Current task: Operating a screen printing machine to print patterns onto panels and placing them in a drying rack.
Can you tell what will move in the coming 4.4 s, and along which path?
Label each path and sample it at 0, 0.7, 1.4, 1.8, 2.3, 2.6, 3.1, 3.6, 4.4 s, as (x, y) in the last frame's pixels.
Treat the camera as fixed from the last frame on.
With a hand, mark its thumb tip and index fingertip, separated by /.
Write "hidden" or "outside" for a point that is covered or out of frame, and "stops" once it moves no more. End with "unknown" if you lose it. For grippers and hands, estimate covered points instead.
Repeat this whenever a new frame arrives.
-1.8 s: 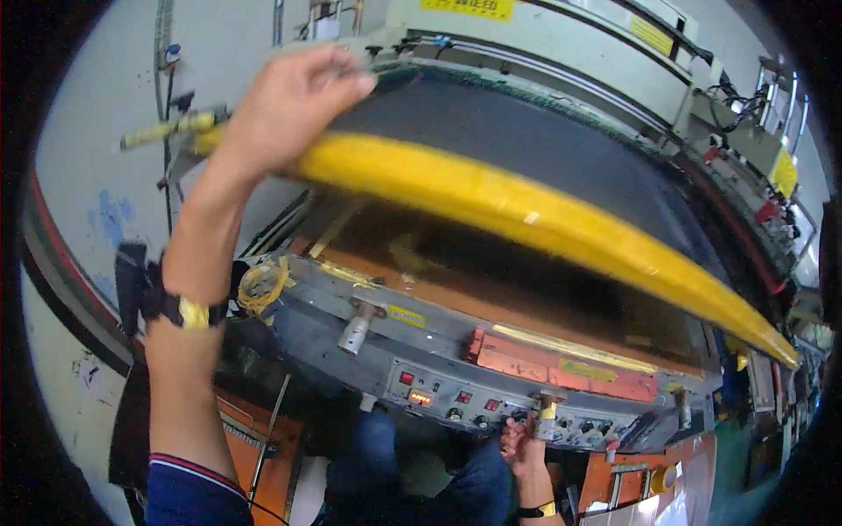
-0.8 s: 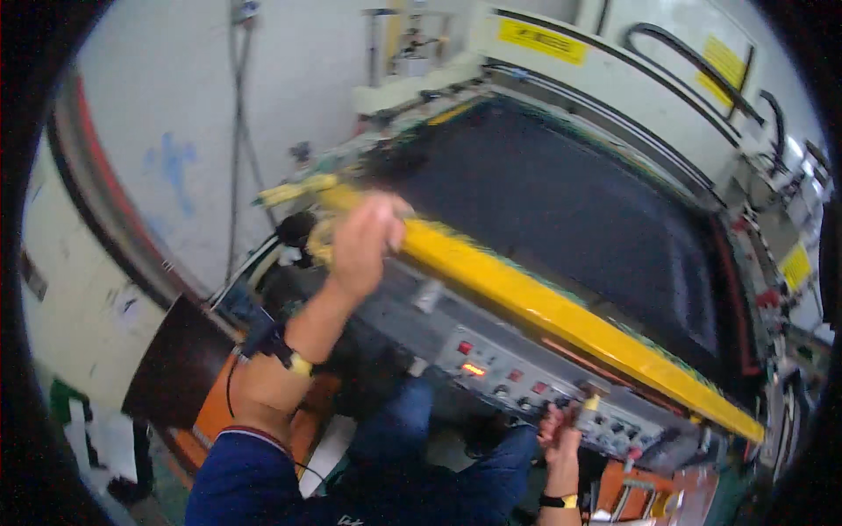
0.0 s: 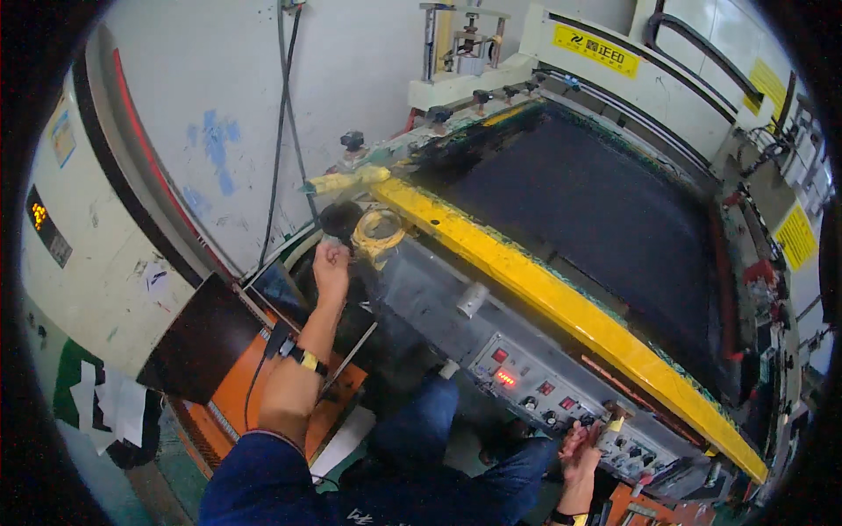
left hand: (344, 249)/(341, 242) (384, 306)/(383, 277) (506, 154)/(517, 158) (494, 147)/(506, 153) (491, 146)/(503, 149) (501, 147)/(511, 152) (499, 148)/(509, 153) (501, 149)/(509, 151) (487, 152)/(495, 152)
right hand: (601, 421)/(578, 427) (597, 414)/(567, 417) (597, 415)/(574, 421) (589, 416)/(577, 428) (743, 397)/(733, 402) (736, 375)/(726, 391) (734, 379)/(724, 396) (729, 383)/(724, 397) (723, 379)/(720, 395)

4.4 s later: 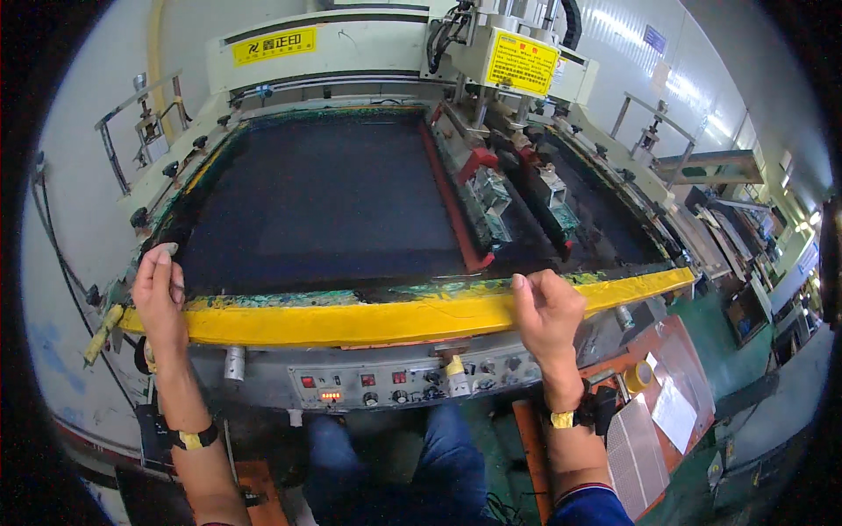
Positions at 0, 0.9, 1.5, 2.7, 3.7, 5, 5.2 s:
black-coated circuit panel: hidden hidden hidden (370, 231) (349, 218) (357, 268) (373, 236)
left hand: (163, 253)/(172, 245) (169, 255)/(175, 248) (176, 258)/(183, 248) (272, 234)/(275, 231) (234, 246)/(245, 245) (214, 271)/(224, 247) (264, 236)/(269, 218)
right hand: (519, 276)/(529, 290) (517, 278)/(527, 294) (516, 333)/(523, 321) (482, 223)/(479, 228) (493, 178)/(465, 176) (531, 235)/(503, 240) (513, 218)/(505, 221)

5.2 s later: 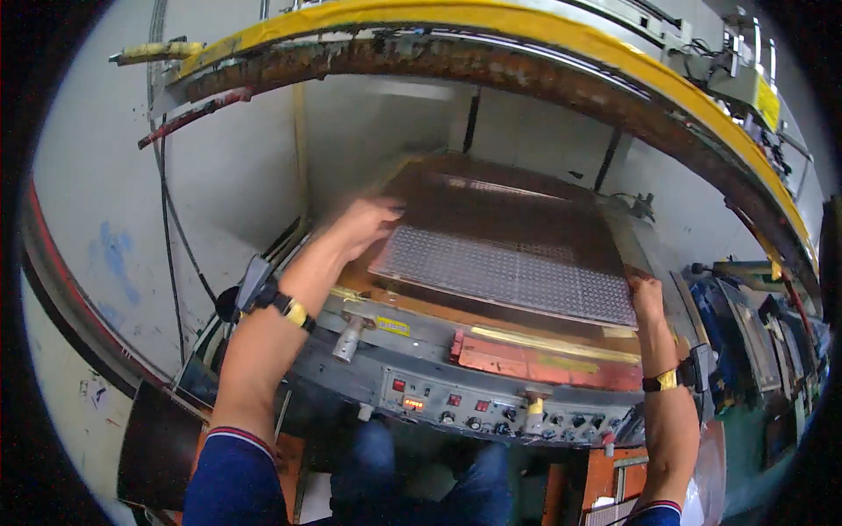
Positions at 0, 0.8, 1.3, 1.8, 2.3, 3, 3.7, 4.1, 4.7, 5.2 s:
patterned copper circuit panel: (613, 515) (613, 515) (613, 515) (613, 515) (613, 515) (613, 515) (613, 515) (613, 515) outside outside
left hand: (398, 215)/(404, 202) (411, 239)/(420, 214) (414, 240)/(422, 213) (415, 239)/(425, 211) (398, 266)/(399, 242) (406, 270)/(402, 245) (403, 269)/(400, 245) (379, 373)/(388, 343) (456, 492)/(478, 470) (538, 512)/(542, 506)
right hand: (628, 275)/(619, 277) (599, 270)/(598, 270) (606, 273)/(604, 271) (605, 275)/(605, 274) (609, 277)/(608, 274) (602, 272)/(600, 271) (603, 274)/(601, 268) (565, 431)/(570, 411) outside/(608, 519) outside

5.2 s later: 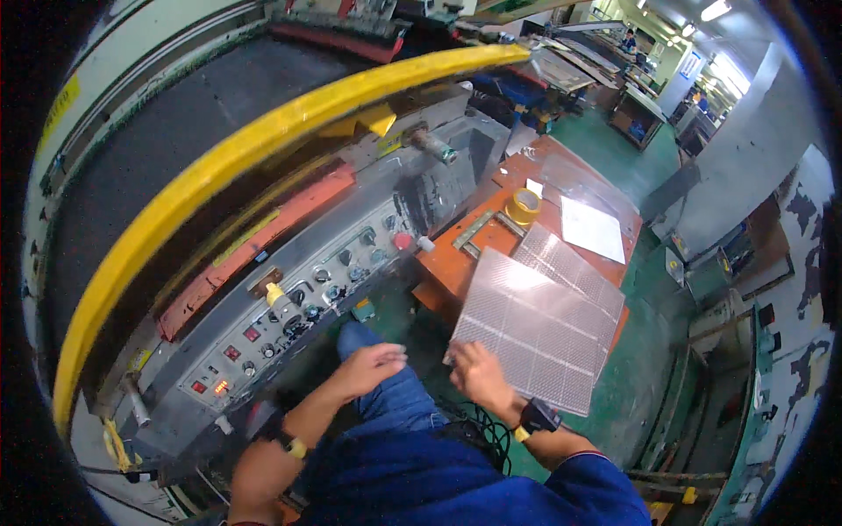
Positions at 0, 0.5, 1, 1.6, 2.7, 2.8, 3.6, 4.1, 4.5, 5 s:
patterned copper circuit panel: (533, 331) (495, 321) (469, 307) (276, 299) (280, 305) (273, 310) (242, 366) (249, 372) stops
left hand: (397, 365)/(400, 354) (422, 342)/(430, 333) (367, 358)/(368, 343) (167, 453)/(158, 428) (175, 448)/(173, 429) (175, 449)/(173, 431) (201, 470)/(203, 455) (210, 472)/(211, 457) (206, 470)/(216, 459) (200, 473)/(202, 453)
right hand: (459, 374)/(454, 352) (501, 337)/(505, 323) (554, 274)/(565, 253) (505, 332)/(489, 338) (484, 318)/(464, 320) (477, 311)/(453, 312) (400, 330)/(397, 312) (392, 337)/(391, 323) (392, 336)/(387, 323) (399, 339)/(389, 317)

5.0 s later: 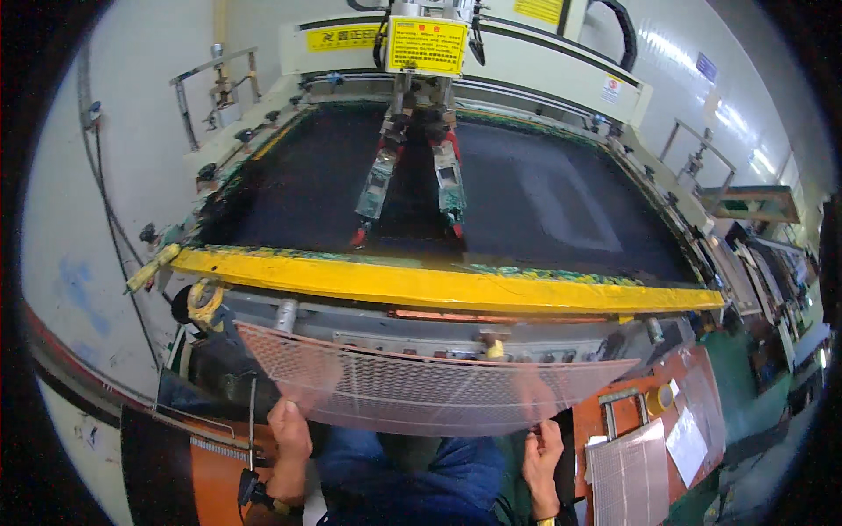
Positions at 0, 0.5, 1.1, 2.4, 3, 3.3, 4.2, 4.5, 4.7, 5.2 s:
black-coated circuit panel: hidden hidden hidden hidden (433, 248) (433, 248) (433, 219) (436, 217) (429, 208) (263, 247)
patterned copper circuit panel: (428, 388) (427, 391) (429, 391) (594, 391) (434, 381) (524, 320) (625, 228) (632, 223) (627, 223) (528, 214)
left hand: (288, 401)/(303, 390) (287, 402)/(299, 385) (290, 402)/(303, 389) (443, 389)/(435, 385) (312, 402)/(319, 414) (374, 343)/(374, 346) (335, 220)/(330, 217) (349, 199)/(351, 198) (338, 197)/(337, 195) (167, 306)/(173, 304)
right hand: (532, 439)/(539, 419) (532, 438)/(535, 425) (530, 440)/(536, 422) (575, 444)/(576, 436) (527, 445)/(530, 443) (627, 406)/(630, 397) (703, 284)/(699, 285) (707, 290)/(704, 286) (703, 291)/(699, 287) (630, 262)/(621, 256)

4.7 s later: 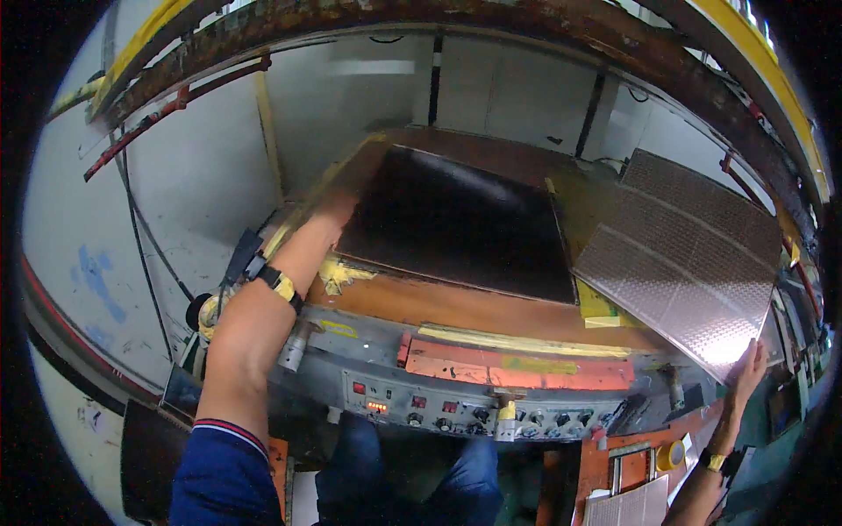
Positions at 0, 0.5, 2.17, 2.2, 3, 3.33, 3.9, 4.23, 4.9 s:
black-coated circuit panel: (460, 221) (261, 243) (202, 259) (204, 259) (205, 259) (187, 268) (159, 313) (93, 404) (126, 470)
patterned copper circuit panel: (682, 258) (575, 238) (477, 228) (480, 228) (478, 234) (429, 228) hidden hidden hidden
left hand: (355, 196)/(355, 195) (148, 292)/(157, 291) (116, 328)/(123, 325) (118, 327)/(124, 324) (121, 330)/(126, 328) (116, 352)/(120, 351) (118, 424)/(120, 418) (131, 512)/(119, 502) unknown
right hand: (754, 342)/(750, 337) (685, 305)/(676, 297) (589, 249)/(590, 252) (592, 250)/(593, 255) (593, 264)/(599, 260) (415, 217)/(420, 216) (238, 219)/(231, 237) (124, 375)/(120, 334) (168, 426)/(134, 396)

